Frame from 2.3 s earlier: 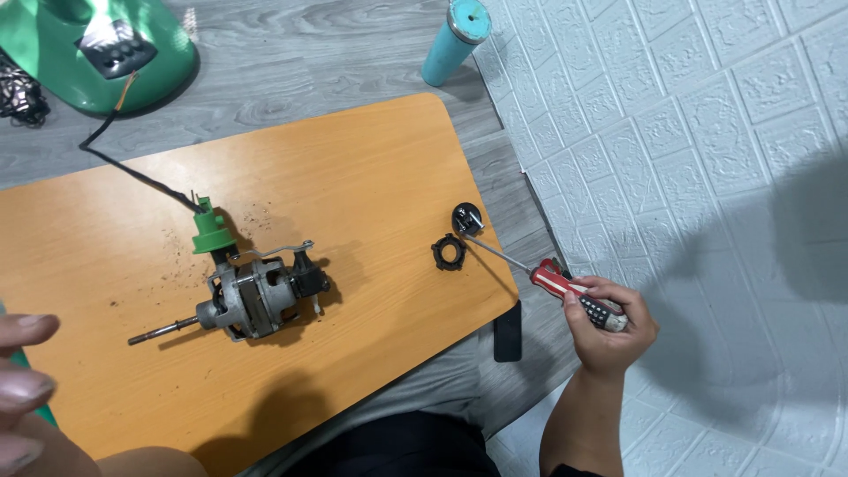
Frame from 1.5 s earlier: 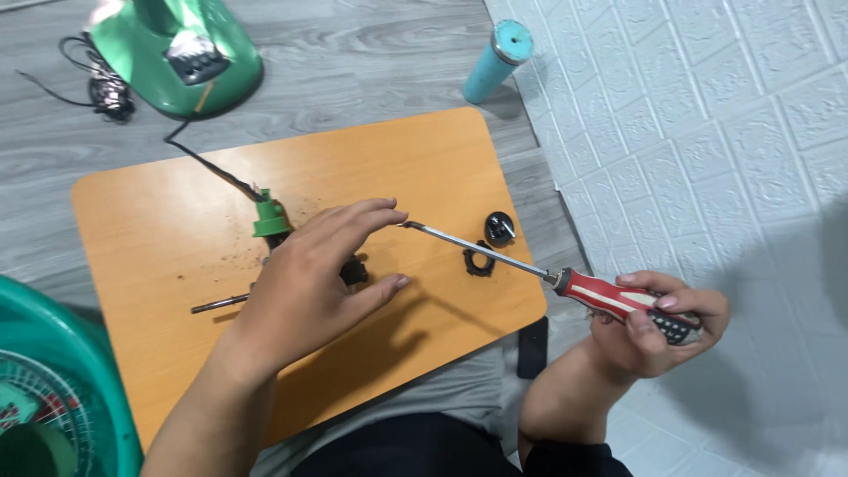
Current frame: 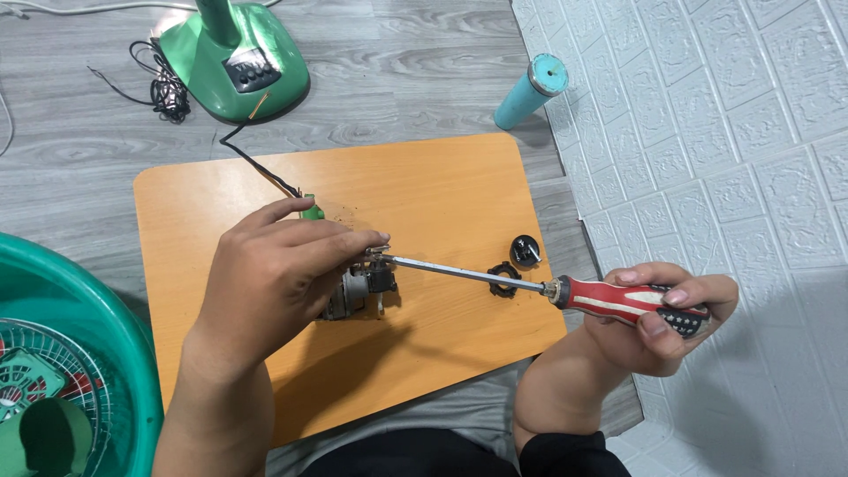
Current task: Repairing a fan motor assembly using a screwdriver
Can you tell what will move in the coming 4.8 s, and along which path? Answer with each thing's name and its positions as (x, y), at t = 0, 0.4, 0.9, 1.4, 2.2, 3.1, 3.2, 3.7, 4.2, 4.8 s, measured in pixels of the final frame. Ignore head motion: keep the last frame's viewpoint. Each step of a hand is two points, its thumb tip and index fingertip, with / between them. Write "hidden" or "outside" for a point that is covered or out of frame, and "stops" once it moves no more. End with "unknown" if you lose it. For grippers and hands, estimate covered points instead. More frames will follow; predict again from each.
screwdriver with flag-pattern handle: (564, 293) (562, 291) (550, 286) (543, 279) (514, 234) (518, 223) (521, 223) (521, 223) (512, 226) (523, 220)
left hand: (358, 268)/(378, 237) (355, 264)/(378, 240) (356, 256)/(377, 230) (345, 262)/(366, 228) (302, 237)/(325, 203) (307, 225)/(328, 192) (307, 225)/(328, 192) (315, 226)/(335, 194) (312, 225)/(332, 198) (324, 227)/(336, 209)
right hand: (649, 314)/(683, 295) (644, 314)/(679, 295) (627, 314)/(658, 295) (628, 304)/(660, 285) (602, 243)/(628, 218) (607, 238)/(635, 216) (609, 238)/(635, 216) (610, 236)/(636, 213) (600, 237)/(626, 210) (625, 230)/(660, 196)

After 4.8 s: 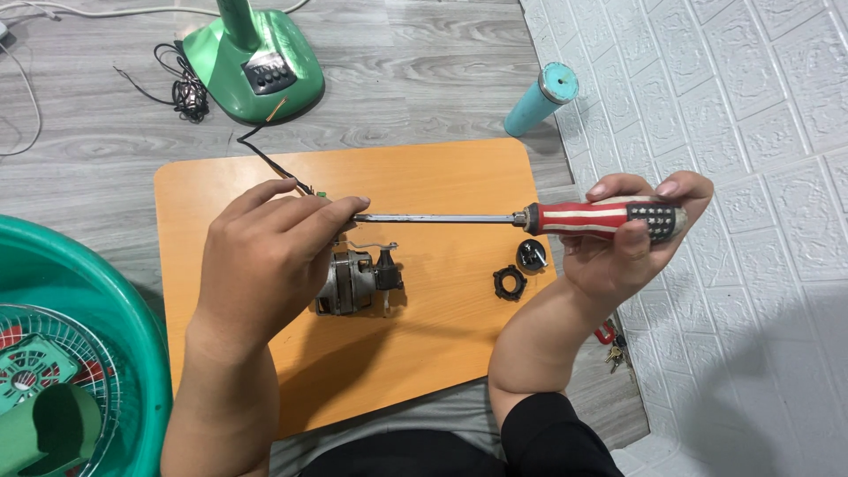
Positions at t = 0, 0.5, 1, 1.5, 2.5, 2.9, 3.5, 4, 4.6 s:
screwdriver with flag-pattern handle: (534, 219) (542, 258) (541, 312) (482, 309) (488, 302) (486, 293) (483, 283) (484, 289) (483, 290)
left hand: (341, 219)/(353, 202) (363, 254)/(385, 228) (416, 301)/(426, 265) (357, 323)/(326, 290) (353, 312)/(332, 283) (352, 313)/(333, 284) (350, 312)/(332, 283) (363, 311)/(338, 281) (361, 308)/(344, 285)
right hand: (636, 230)/(672, 197) (632, 274)/(665, 240) (600, 323)/(618, 302) (533, 300)/(541, 294) (535, 293)/(544, 286) (533, 282)/(543, 275) (529, 274)/(543, 266) stops

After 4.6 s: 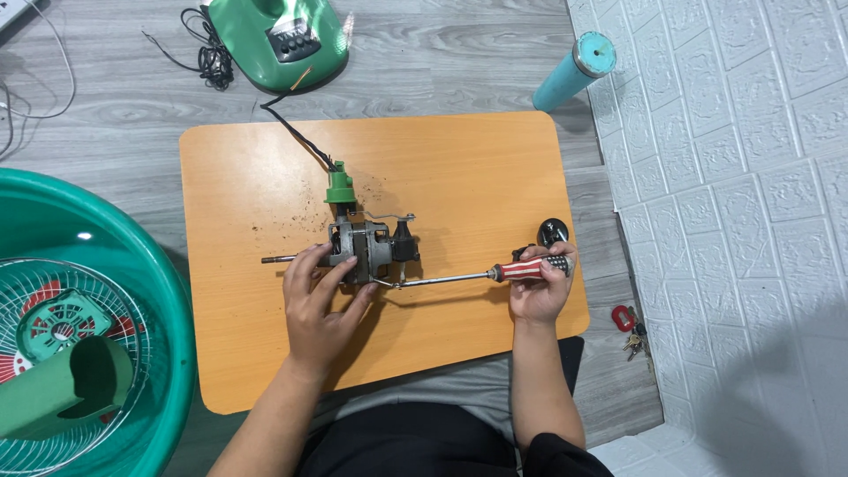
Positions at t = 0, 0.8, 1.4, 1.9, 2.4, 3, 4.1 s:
screwdriver with flag-pattern handle: (498, 273) (494, 271) (490, 273) (482, 219) (479, 205) stops
fan motor assembly with green neck: (359, 249) (360, 250) (361, 249) (359, 238) (362, 217) (357, 211) (356, 213)
left hand: (373, 283)/(356, 259) (383, 283)/(382, 277) (366, 286)/(373, 274) (357, 271)/(352, 223) (365, 255)/(370, 185) (362, 243)/(353, 180) (364, 243)/(358, 177)
right hand: (547, 259)/(559, 250) (543, 259)/(555, 250) (540, 261)/(553, 253) (533, 187)/(550, 177) (535, 187)/(549, 162) stops

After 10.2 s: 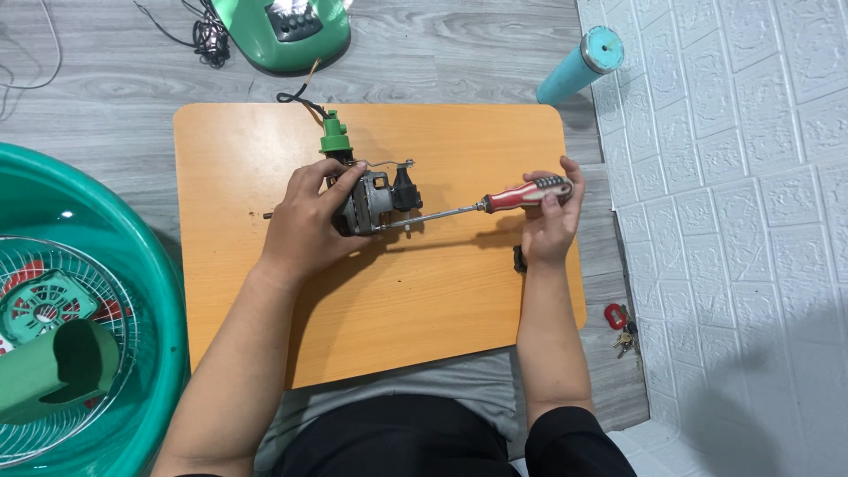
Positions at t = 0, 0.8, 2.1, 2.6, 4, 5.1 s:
right hand: (551, 191)/(564, 164) (545, 191)/(566, 160) (564, 195)/(574, 162) (557, 191)/(560, 167) (553, 192)/(551, 174) (551, 193)/(552, 181)

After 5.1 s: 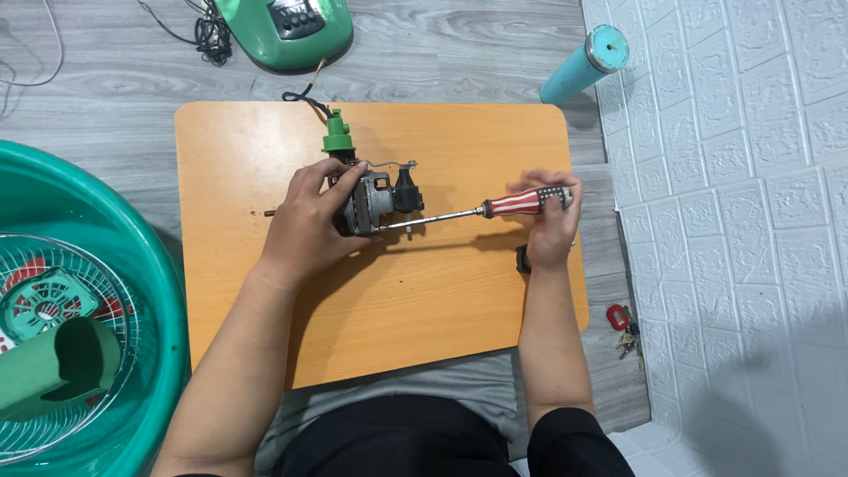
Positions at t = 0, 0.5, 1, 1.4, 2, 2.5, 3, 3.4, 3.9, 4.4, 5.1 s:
right hand: (553, 194)/(553, 182) (550, 193)/(556, 169) (549, 195)/(561, 168) (539, 199)/(561, 167) (554, 198)/(569, 167) (553, 193)/(564, 169) (555, 192)/(565, 166) (550, 198)/(564, 167) (559, 196)/(559, 176) stops

